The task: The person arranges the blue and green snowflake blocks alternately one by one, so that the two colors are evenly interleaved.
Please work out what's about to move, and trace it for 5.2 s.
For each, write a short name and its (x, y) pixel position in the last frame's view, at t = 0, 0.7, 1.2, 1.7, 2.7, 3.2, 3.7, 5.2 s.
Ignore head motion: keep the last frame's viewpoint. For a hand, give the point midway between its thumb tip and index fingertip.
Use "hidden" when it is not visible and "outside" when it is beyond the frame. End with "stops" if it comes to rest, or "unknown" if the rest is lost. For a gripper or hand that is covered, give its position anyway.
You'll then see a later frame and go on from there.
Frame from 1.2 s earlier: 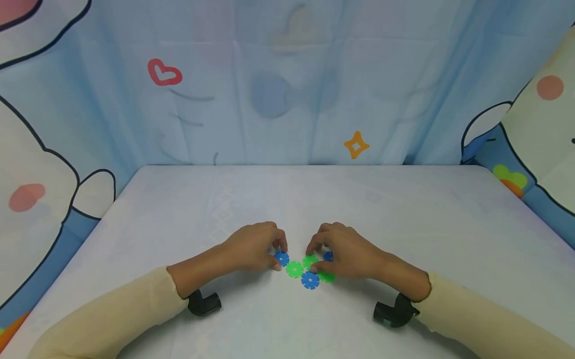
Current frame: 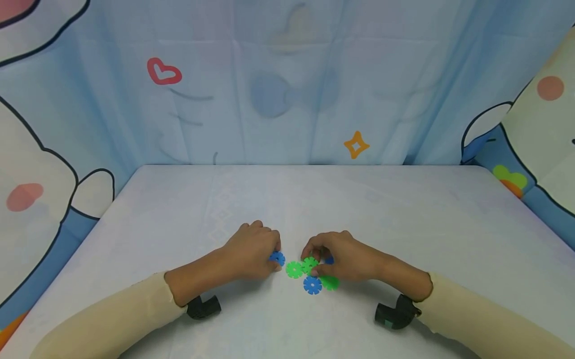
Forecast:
blue snowflake block: (278, 258) (278, 257) (277, 248) (283, 221) (268, 222) stops
green snowflake block: (310, 265) (310, 267) (310, 268) (302, 229) (284, 220) stops
left hand: (294, 258) (296, 257) (297, 250) (301, 220) (286, 221) (287, 226) stops
right hand: (322, 266) (323, 269) (324, 268) (318, 231) (300, 218) stops

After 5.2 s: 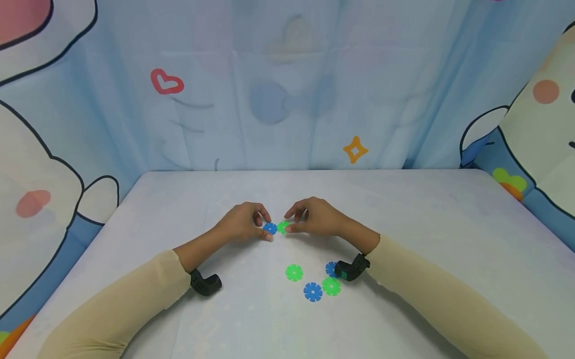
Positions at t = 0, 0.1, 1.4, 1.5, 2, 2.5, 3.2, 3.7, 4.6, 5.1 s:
blue snowflake block: (332, 269) (332, 269) (332, 269) (332, 269) (333, 269) (335, 269) (335, 270) (333, 264) (301, 227) (298, 227)
left hand: (287, 229) (289, 229) (302, 227) stops
right hand: (302, 224) (305, 223) (348, 268) (348, 268) (348, 269) (351, 268) (346, 269) (346, 264) (315, 226) (313, 226)

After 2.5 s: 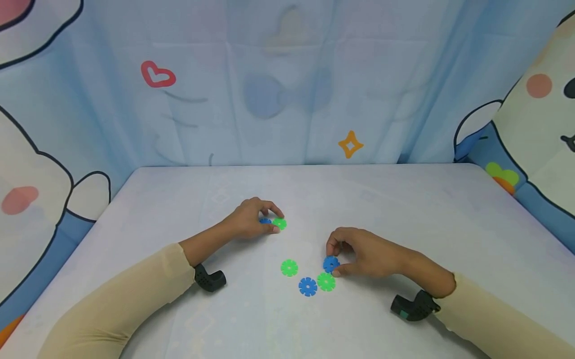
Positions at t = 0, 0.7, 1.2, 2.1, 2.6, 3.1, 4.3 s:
blue snowflake block: (331, 264) (330, 265) (328, 260) (296, 222) stops
right hand: (346, 263) (341, 264) (341, 259) (311, 222) stops

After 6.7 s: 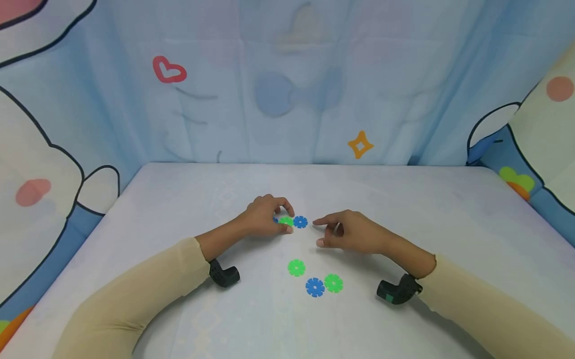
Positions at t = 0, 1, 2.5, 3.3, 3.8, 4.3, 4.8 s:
green snowflake block: (333, 283) (333, 283) (332, 282) (334, 283) (335, 284) (347, 281) (347, 284)
right hand: (330, 233) (347, 276) (347, 282) (347, 283) (347, 284) (352, 281) (360, 283)

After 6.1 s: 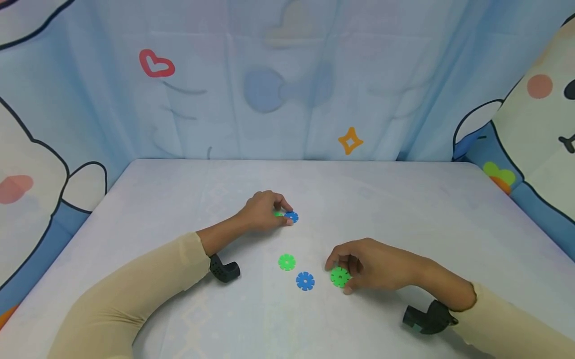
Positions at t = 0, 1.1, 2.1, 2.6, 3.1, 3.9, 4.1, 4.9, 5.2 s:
green snowflake block: (340, 276) (333, 268) (309, 216) stops
left hand: (308, 216) (307, 216) (308, 216) (308, 216) (308, 216) (308, 215) (308, 216) (318, 210) (322, 215)
right hand: (350, 279) (346, 269) (323, 216) (319, 216) (320, 216) (319, 212) (324, 208) (320, 275) (317, 280)

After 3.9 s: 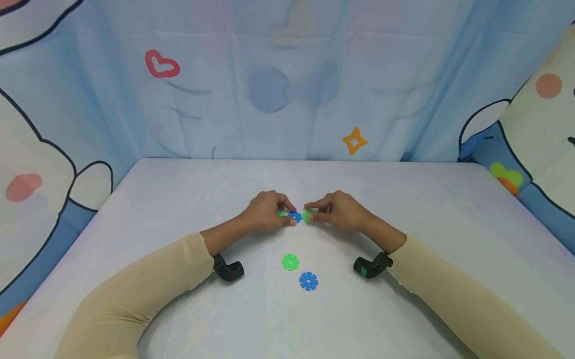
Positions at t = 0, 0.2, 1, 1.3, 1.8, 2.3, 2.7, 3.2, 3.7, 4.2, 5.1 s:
blue snowflake block: (308, 281) (308, 281) (308, 281) (308, 281) (308, 281) (309, 280) (310, 281) (312, 279) (311, 281) (314, 269) (325, 218)
left hand: (311, 216) (311, 216) (322, 211) (325, 215) stops
right hand: (323, 212) (328, 208) (324, 275) (320, 280) (320, 280) (322, 281) (323, 280) (321, 283) (324, 281) (327, 267) (339, 218)

